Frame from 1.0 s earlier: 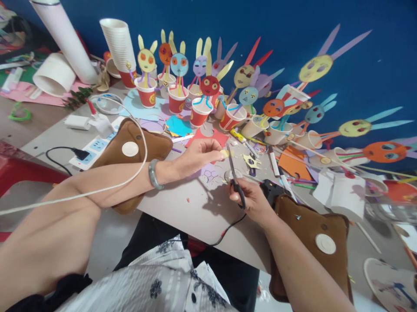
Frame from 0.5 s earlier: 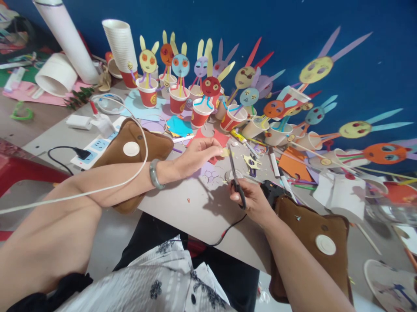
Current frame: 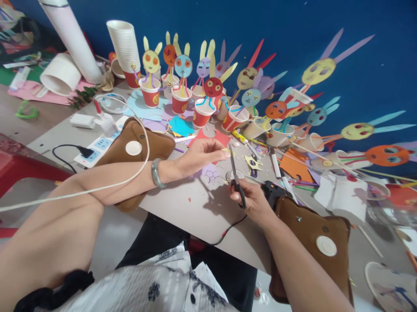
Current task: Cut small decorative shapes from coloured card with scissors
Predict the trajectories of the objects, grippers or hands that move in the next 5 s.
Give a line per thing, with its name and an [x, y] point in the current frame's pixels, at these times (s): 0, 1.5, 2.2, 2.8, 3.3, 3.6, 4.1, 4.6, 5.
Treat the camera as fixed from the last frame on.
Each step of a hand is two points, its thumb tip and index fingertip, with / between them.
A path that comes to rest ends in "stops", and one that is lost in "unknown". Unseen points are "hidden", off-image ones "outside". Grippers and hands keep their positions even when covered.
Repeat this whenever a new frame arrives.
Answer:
black-handled scissors: [236, 180] [256, 173] [254, 170] [240, 172] [236, 173] [239, 172] [239, 172] [251, 171] [252, 172]
small yellow card piece: [225, 153] [211, 122] [215, 160] [220, 176] [221, 178] [223, 177] [222, 175] [225, 147] [224, 169]
left hand: [232, 153]/[222, 158] [208, 125]/[205, 128] [217, 163]/[211, 162] [217, 179]/[211, 179] [219, 170]/[215, 177] [216, 175]/[219, 176] [220, 173]/[217, 174] [221, 145]/[220, 147] [223, 170]/[219, 169]
right hand: [229, 195]/[235, 199] [244, 177]/[244, 187] [241, 172]/[239, 183] [223, 179]/[225, 179] [221, 181]/[227, 185] [224, 179]/[228, 183] [224, 179]/[228, 183] [234, 175]/[233, 178] [232, 175]/[232, 178]

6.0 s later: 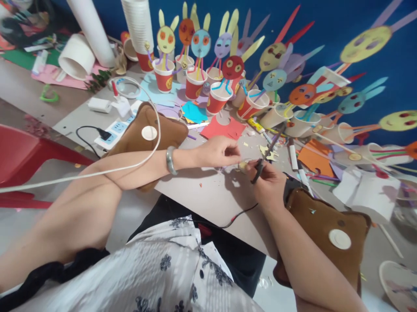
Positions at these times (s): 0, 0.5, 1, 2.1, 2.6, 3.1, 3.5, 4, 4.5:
brown hot water bag: [150, 142] [144, 146] [140, 152] [150, 138] stops
tiny yellow card scrap: hidden [183, 155] [183, 155] [183, 155] [187, 158] [192, 160] [184, 162] stops
left hand: [240, 157]/[236, 158] [141, 188]/[164, 165] [128, 181]/[152, 170] unknown

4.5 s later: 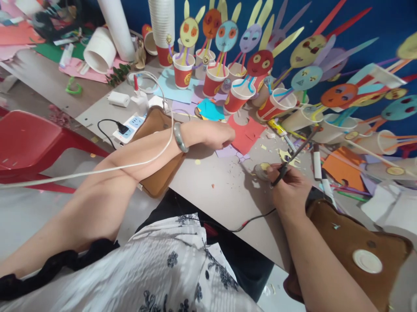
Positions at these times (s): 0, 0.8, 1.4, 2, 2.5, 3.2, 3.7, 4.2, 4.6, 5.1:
black-handled scissors: [286, 165] [293, 168] [293, 169] [294, 169] [283, 172] [276, 172] stops
small yellow card piece: [265, 166] [268, 167] [271, 166] [274, 163] [279, 147] stops
left hand: [218, 144]/[223, 149] [264, 170]/[265, 166] [272, 165]/[268, 167] [281, 165]/[271, 162] [285, 150]/[277, 145] [291, 149]/[279, 146] [286, 148]/[278, 148] [286, 148]/[279, 150] [287, 149]/[279, 148] [282, 152]/[277, 151]
right hand: [267, 168]/[269, 169] [268, 168]/[270, 170] [269, 169]/[269, 172] [267, 169]/[268, 172] [263, 176]/[265, 179] [262, 182]/[261, 184] [262, 184]/[260, 187] [263, 184]/[261, 189] stops

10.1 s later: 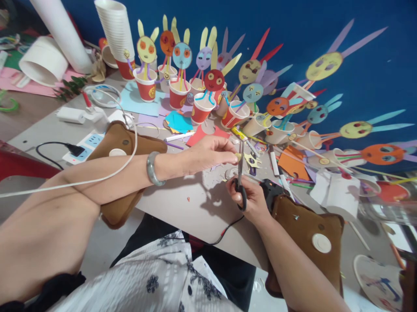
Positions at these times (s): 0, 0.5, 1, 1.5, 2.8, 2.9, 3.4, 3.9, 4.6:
small yellow card piece: [237, 158] [238, 156] [237, 156] [238, 156] [238, 153] [238, 153] [237, 152] stops
left hand: [238, 159]/[234, 159] [238, 158]/[234, 158] [248, 141]/[236, 160] [241, 159]/[234, 159] [237, 157]/[232, 155] [236, 156]/[232, 155] [249, 148]/[236, 156] [240, 155]/[233, 155] [238, 154]/[231, 153]

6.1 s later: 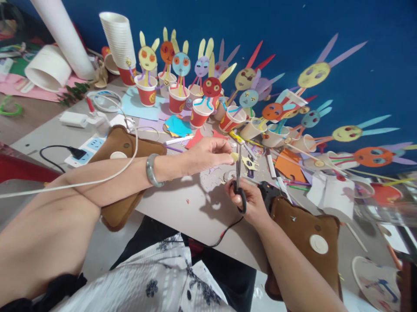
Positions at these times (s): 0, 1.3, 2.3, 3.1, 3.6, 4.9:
left hand: [234, 159]/[228, 159] [236, 166]/[233, 166] stops

